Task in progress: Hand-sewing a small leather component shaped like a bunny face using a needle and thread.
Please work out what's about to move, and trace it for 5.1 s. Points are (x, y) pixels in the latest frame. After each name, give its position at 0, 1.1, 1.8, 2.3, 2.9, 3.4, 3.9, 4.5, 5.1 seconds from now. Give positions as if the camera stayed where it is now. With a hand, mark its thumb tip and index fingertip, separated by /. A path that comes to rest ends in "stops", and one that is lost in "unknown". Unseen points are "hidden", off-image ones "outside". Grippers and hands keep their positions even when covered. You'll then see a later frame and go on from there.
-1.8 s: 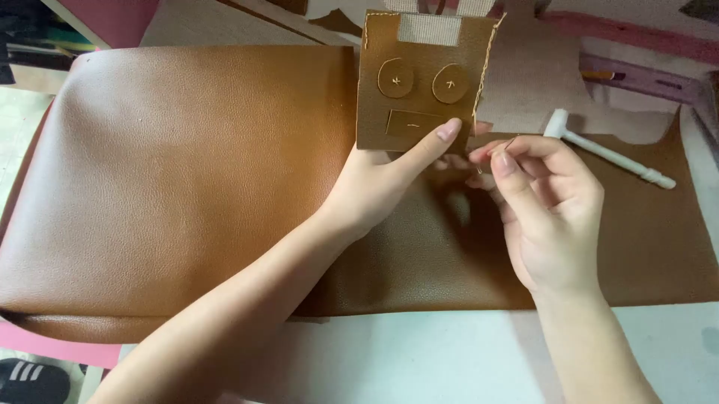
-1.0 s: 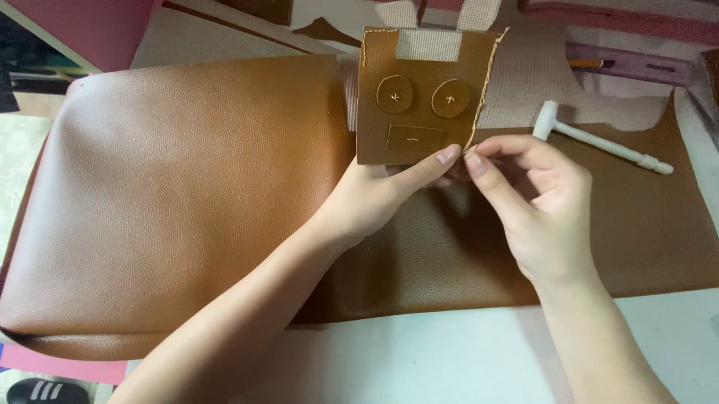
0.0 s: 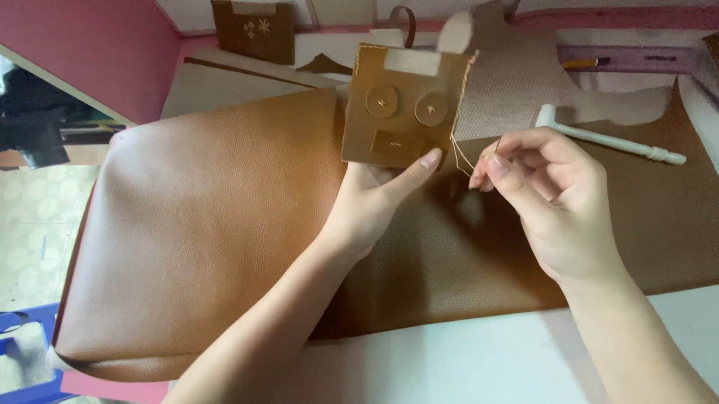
brown leather bunny face piece: (404, 109) (425, 126) (471, 178) (476, 181) (478, 183) (478, 184) (480, 185) (431, 133) (420, 121)
sewing needle with tan thread: (497, 146) (492, 157) hidden hidden hidden hidden hidden (473, 174) (487, 177)
left hand: (435, 157)/(425, 120) (443, 169)/(450, 145) (440, 173)/(475, 149) (430, 184)/(477, 158) (431, 186)/(479, 160) (432, 184)/(479, 163) (435, 182)/(481, 161) (431, 155)/(430, 153) (428, 142)/(403, 177)
right hand: (491, 164)/(496, 157) (492, 176)/(496, 167) (487, 196)/(496, 170) (492, 193)/(494, 172) (489, 199)/(495, 172) (490, 203)/(497, 172) (494, 199)/(500, 173) (490, 178)/(491, 170) (490, 185)/(484, 176)

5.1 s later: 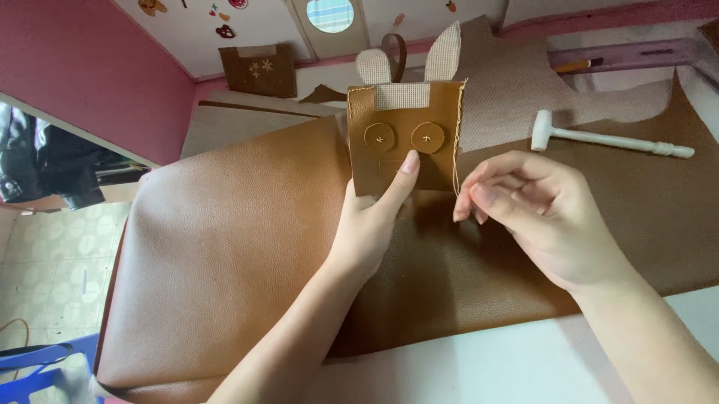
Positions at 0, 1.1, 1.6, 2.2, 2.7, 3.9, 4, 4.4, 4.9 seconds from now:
brown leather bunny face piece: (404, 139) (401, 135) (397, 133) (400, 130) (411, 132) (438, 149) (439, 149) (437, 148) (428, 144)
sewing needle with tan thread: (474, 186) (498, 146) (461, 169) (479, 176) (519, 157) (526, 157) (525, 158) (521, 160) (519, 164)
left hand: (414, 158)/(394, 193) (420, 160)/(423, 179) (413, 159)/(414, 167) (422, 168)/(408, 172) (426, 171)/(421, 151) (435, 182)/(430, 153) (434, 184)/(431, 151) (434, 181)/(428, 153) (429, 183)/(425, 146)
right hand: (477, 194)/(471, 186) (499, 159)/(496, 135) (466, 184)/(467, 156) (482, 179)/(483, 172) (526, 167)/(525, 158) (520, 165)/(539, 166) (520, 165)/(537, 168) (513, 165)/(531, 167) (512, 166)/(535, 170)

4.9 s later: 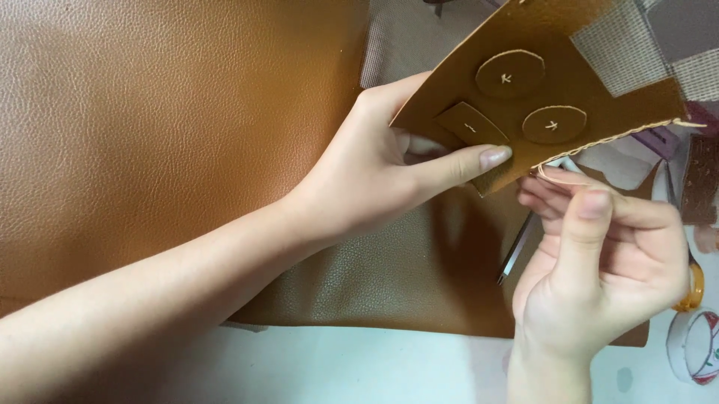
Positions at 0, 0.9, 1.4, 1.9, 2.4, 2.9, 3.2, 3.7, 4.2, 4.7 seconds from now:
brown leather bunny face piece: (528, 102) (528, 102) (528, 103) (526, 104) (524, 99) (523, 105) (528, 106) (530, 112) (519, 86) (513, 99)
sewing needle with tan thread: (586, 186) (580, 185) (578, 183) (574, 182) (565, 186) (546, 187) (526, 181) (520, 179) (534, 170) (528, 181)
left hand: (500, 157)/(509, 103) (501, 158)/(505, 109) (500, 158)/(506, 113) (499, 158)/(501, 118) (500, 157)/(497, 122) (499, 159)/(498, 125) (496, 162)/(503, 123) (500, 172)/(497, 138) (501, 157)/(503, 121) (499, 169)/(509, 140)
right hand: (592, 187)/(588, 200) (583, 185)/(583, 199) (583, 184)/(581, 198) (576, 185)/(579, 197) (576, 185)/(581, 196) (565, 183)/(574, 196) (543, 189)/(553, 203) (523, 184)/(534, 192) (513, 179)/(551, 165) (515, 186)/(525, 189)

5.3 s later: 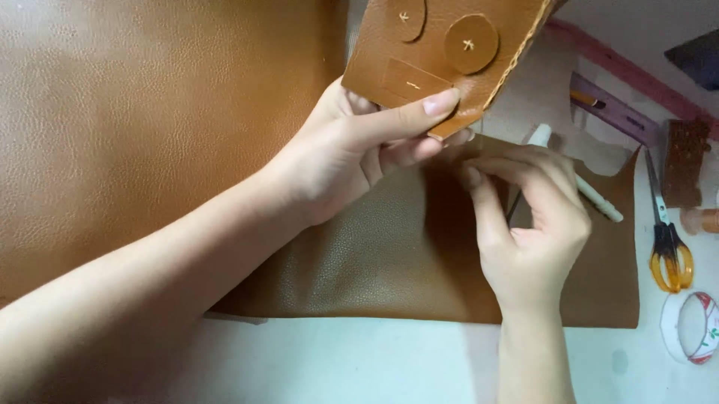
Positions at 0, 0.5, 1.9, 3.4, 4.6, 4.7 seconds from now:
brown leather bunny face piece: (438, 40) (464, 60) (491, 100) (449, 101) (446, 90) (444, 90)
sewing needle with tan thread: hidden hidden (503, 159) (490, 154) (505, 164) (489, 164)
left hand: (447, 108)/(464, 81) (461, 127)/(462, 97) (477, 163)/(470, 162) (483, 155)/(480, 117) (480, 147)/(451, 141) (478, 146)/(455, 117)
right hand: (475, 160)/(471, 170) (458, 170)/(489, 151) (510, 172)/(502, 167) (500, 160)/(493, 145) (514, 166)/(493, 175) (498, 172)/(486, 168)

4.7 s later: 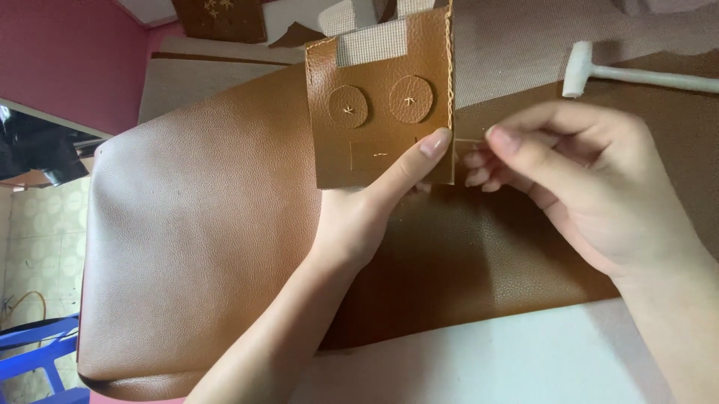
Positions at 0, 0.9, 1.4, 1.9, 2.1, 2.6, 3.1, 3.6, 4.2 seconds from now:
brown leather bunny face piece: (381, 108) (431, 105) (417, 109) (425, 117) (452, 133) (447, 189) (438, 187) (447, 214) (430, 223)
sewing needle with tan thread: (486, 137) (594, 69) (545, 86) (553, 80) (557, 76) (480, 136) (525, 112) (508, 124) hidden
left hand: (435, 139)/(414, 119) (421, 138)/(410, 108) (416, 132)/(385, 72) (436, 142)/(393, 93) (456, 166)/(378, 99) (431, 136)/(422, 101) (432, 146)/(428, 148) (444, 166)/(450, 165) (422, 165)/(435, 166)
right hand: (500, 141)/(488, 141) (612, 58)/(611, 66) (537, 114)/(540, 101) (541, 108)/(539, 101) (547, 90)/(551, 89) (486, 136)/(489, 129) (541, 97)/(543, 95) (514, 123)/(507, 110) (500, 160)/(500, 141)

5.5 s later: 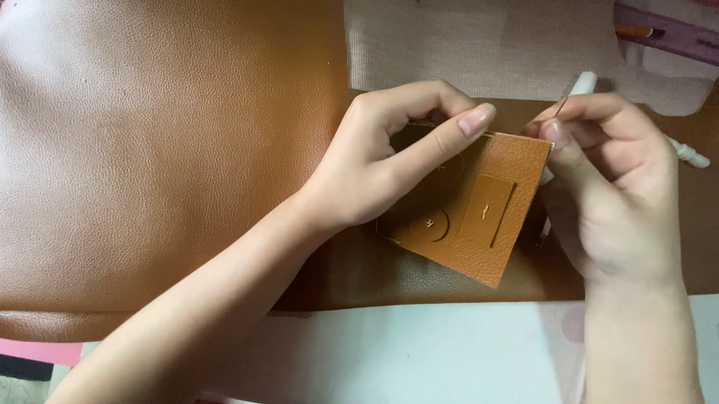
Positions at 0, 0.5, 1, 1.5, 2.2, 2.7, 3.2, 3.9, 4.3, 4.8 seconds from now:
brown leather bunny face piece: (463, 200) (461, 192) (461, 193) (460, 192) (459, 220) (453, 217) (448, 212) (439, 213) stops
sewing needle with tan thread: (561, 108) (531, 112) hidden hidden (605, 88) (525, 142) (539, 137) (517, 146) stops
left hand: (482, 119)/(472, 145) (474, 103)/(462, 139) (480, 109)/(467, 142) (481, 119)/(477, 140) (487, 184)/(474, 191) (484, 173)/(485, 176) (487, 161)/(488, 164) (479, 163)/(483, 166) (477, 165)/(481, 169) (474, 168)/(476, 170)
right hand: (550, 132)/(559, 120) (526, 143)/(533, 117) (505, 152)/(504, 126) (516, 146)/(517, 122) (578, 111)/(588, 108) (531, 144)/(540, 133) (510, 152)/(538, 141) (502, 154)/(526, 148) (493, 157)/(524, 151) (489, 158)/(521, 151)

